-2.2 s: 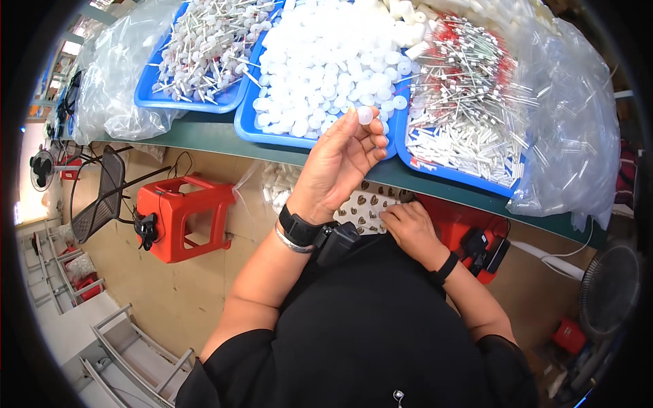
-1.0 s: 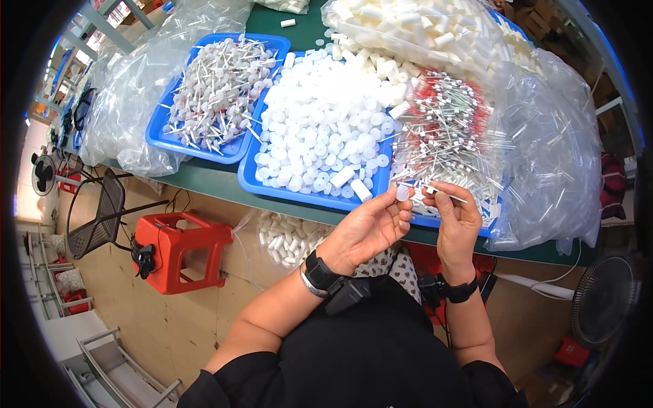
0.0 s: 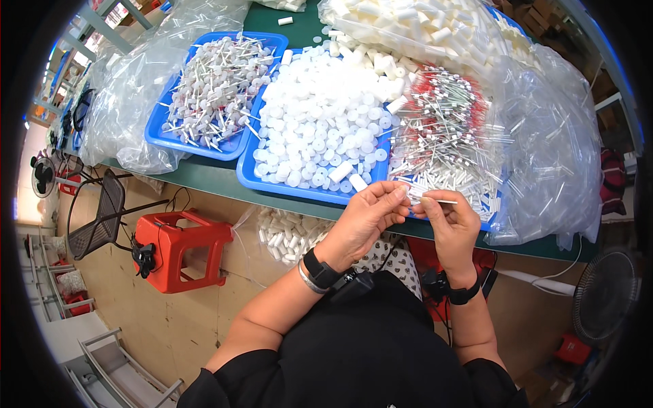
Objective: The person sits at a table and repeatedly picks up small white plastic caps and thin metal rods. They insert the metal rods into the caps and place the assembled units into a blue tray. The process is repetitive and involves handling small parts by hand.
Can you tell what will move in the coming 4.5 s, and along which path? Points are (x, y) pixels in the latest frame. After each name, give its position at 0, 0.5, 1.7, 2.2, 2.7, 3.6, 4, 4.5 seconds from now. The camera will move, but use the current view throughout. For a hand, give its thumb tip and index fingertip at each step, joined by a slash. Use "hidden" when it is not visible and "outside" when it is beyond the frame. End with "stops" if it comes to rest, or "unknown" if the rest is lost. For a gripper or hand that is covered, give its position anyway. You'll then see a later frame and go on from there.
white plastic cap: (405, 192) (405, 192) (373, 172) (375, 174) (376, 172) (371, 171) (285, 121) hidden
red-tipped metal rod: (435, 200) (414, 198) (388, 182) (391, 180) (391, 179) (380, 180) (294, 124) hidden
small white plastic tube: hidden hidden hidden (417, 183) (408, 185) (388, 189) (300, 127) hidden
left hand: (398, 188)/(407, 189) (398, 193)/(407, 196) (370, 172)/(382, 172) (369, 171)/(380, 168) (370, 171)/(380, 165) (367, 174)/(374, 170) (315, 122)/(310, 100) (377, 162)/(376, 151)
right hand: (423, 202)/(425, 195) (418, 199)/(411, 206) (420, 191)/(421, 189) (422, 187)/(422, 185) (418, 191)/(416, 185) (395, 195)/(394, 189) (410, 155)/(406, 145) (405, 135)/(408, 130)

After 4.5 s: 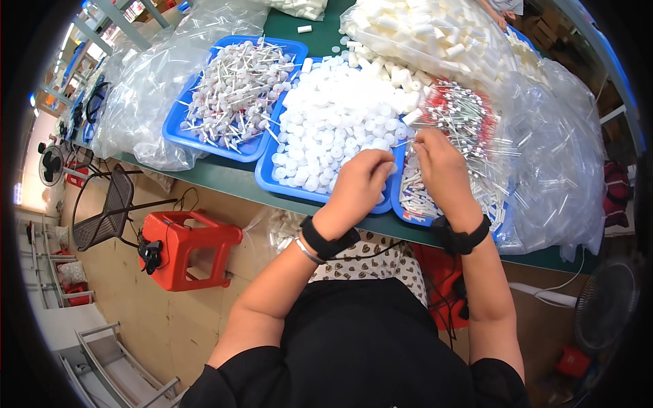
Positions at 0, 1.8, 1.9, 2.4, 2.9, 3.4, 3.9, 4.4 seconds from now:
white plastic cap: hidden (410, 201) (410, 200) (390, 184) (391, 181) (391, 183) (406, 194) hidden
red-tipped metal rod: hidden (418, 205) (419, 206) (402, 195) (406, 189) (406, 190) (413, 202) hidden
left hand: (391, 171)/(390, 161) (405, 201)/(417, 200) (405, 200)/(416, 199) (385, 184)/(393, 181) (386, 179)/(394, 178) (385, 181)/(393, 179) (400, 195)/(408, 187) (248, 96)/(264, 94)
right hand: (420, 146)/(422, 142) (424, 212)/(427, 211) (423, 213)/(426, 209) (433, 202)/(434, 200) (432, 207)/(434, 203) (433, 208)/(436, 203) (423, 206)/(423, 210) (454, 189)/(447, 185)

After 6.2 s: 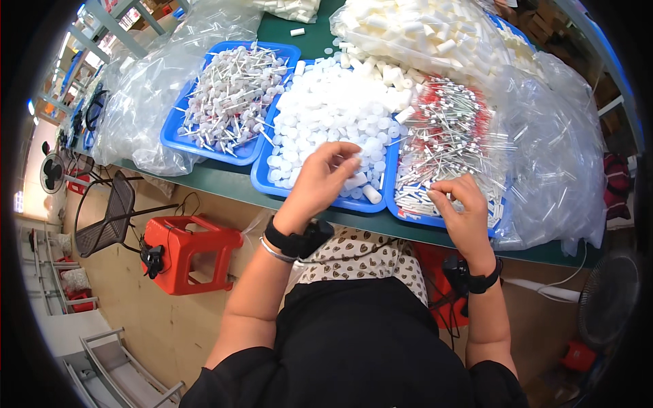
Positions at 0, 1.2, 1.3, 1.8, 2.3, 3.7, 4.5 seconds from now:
white plastic cap: (357, 156) (392, 191) (393, 192) (401, 196) (380, 181) (398, 193) hidden
red-tipped metal rod: (433, 190) (421, 202) (422, 204) (408, 202) (391, 192) (405, 200) hidden
left hand: (361, 165)/(360, 154) (385, 190)/(392, 183) (385, 191)/(393, 184) (394, 198)/(407, 195) (371, 179)/(385, 176) (393, 197)/(401, 185) (340, 166)/(345, 150)
right hand: (433, 195)/(436, 191) (429, 206)/(432, 202) (426, 207)/(430, 203) (412, 206)/(416, 206) (421, 199)/(421, 195) (417, 203)/(413, 203) (423, 192)/(418, 184)

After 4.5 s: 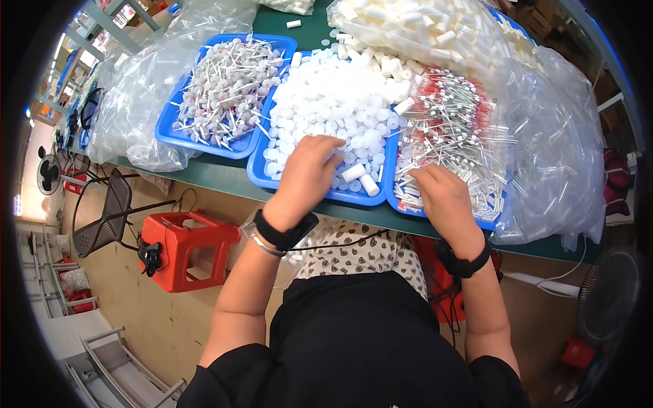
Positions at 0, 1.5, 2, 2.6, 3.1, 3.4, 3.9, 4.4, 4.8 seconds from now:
white plastic cap: hidden (393, 184) (395, 187) (397, 191) (406, 195) (404, 194) (395, 189) (386, 183) (372, 170)
red-tipped metal rod: hidden (421, 201) (423, 201) (424, 200) (424, 206) (413, 200) (402, 194) (402, 197) (387, 180)
left hand: (338, 158)/(343, 142) (385, 186)/(399, 172) (389, 185)/(398, 176) (390, 187)/(401, 183) (396, 192)/(406, 190) (396, 194)/(410, 195) (388, 185)/(402, 188) (378, 179)/(391, 178) (363, 167)/(377, 162)
right hand: (424, 186)/(418, 177) (428, 205)/(433, 203) (430, 205)/(434, 206) (429, 208)/(435, 209) (423, 211)/(429, 209) (419, 207)/(420, 204) (403, 201)/(407, 199) (414, 170)/(419, 172) (420, 197)/(423, 196)

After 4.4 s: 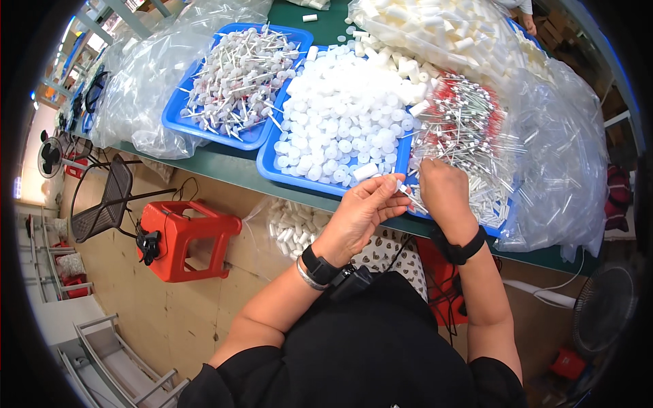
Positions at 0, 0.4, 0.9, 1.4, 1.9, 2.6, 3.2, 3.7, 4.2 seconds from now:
white plastic cap: (397, 184) (384, 169) (403, 183) (408, 193) (294, 101) hidden hidden hidden hidden
red-tipped metal rod: (412, 198) (399, 180) (411, 188) (412, 197) (303, 107) hidden hidden hidden hidden
small white plastic tube: hidden (426, 193) (419, 194) (415, 200) (309, 110) hidden hidden hidden hidden
white plastic cap: hidden hidden hidden hidden hidden hidden (389, 161) (420, 193) (416, 193)
red-tipped metal rod: hidden hidden hidden hidden hidden hidden (461, 178) (469, 189) (460, 189)
left hand: (391, 179)/(402, 179) (376, 165)/(389, 162) (396, 180)/(407, 172) (402, 190)/(415, 185) (288, 106)/(300, 96) (345, 157)/(352, 143) (389, 167)/(387, 158) (409, 184)/(422, 185) (404, 184)/(421, 186)
right hand: (424, 172)/(429, 174) (430, 199)/(433, 198) (425, 199)/(425, 200) (415, 204)/(416, 200) (432, 190)/(432, 181) (448, 170)/(446, 164) (454, 179)/(460, 174) (485, 187)/(479, 183) (474, 187)/(468, 184)

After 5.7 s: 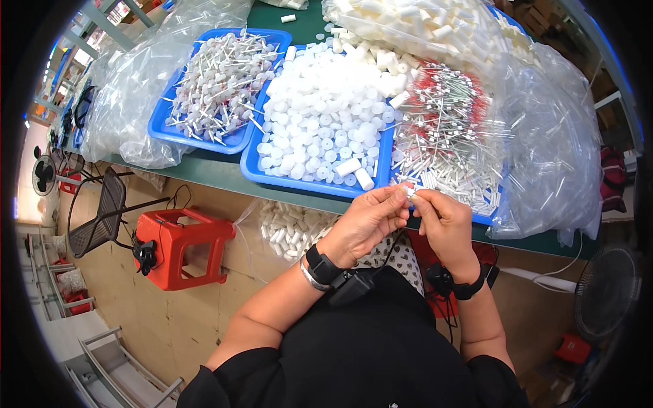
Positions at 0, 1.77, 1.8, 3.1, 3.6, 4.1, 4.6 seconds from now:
white plastic cap: (405, 190) (391, 180) (386, 174) hidden hidden hidden hidden
red-tipped metal rod: (412, 194) (397, 186) (395, 182) hidden hidden hidden hidden
white plastic cap: hidden hidden hidden hidden (376, 146) (390, 176) (391, 179)
red-tipped metal rod: hidden hidden hidden (437, 175) (426, 182) (414, 191) (414, 193)
left hand: (399, 190)/(413, 189) (382, 177)/(388, 166) (378, 173)/(383, 162) (367, 148)/(367, 140) (373, 150)/(376, 141) (381, 169)/(391, 169) (385, 175)/(393, 172)
right hand: (417, 199)/(414, 194) (413, 181)/(406, 186) (413, 178)/(407, 182) (435, 179)/(438, 178) (430, 188)/(431, 188) (421, 199)/(426, 193) (421, 199)/(426, 195)

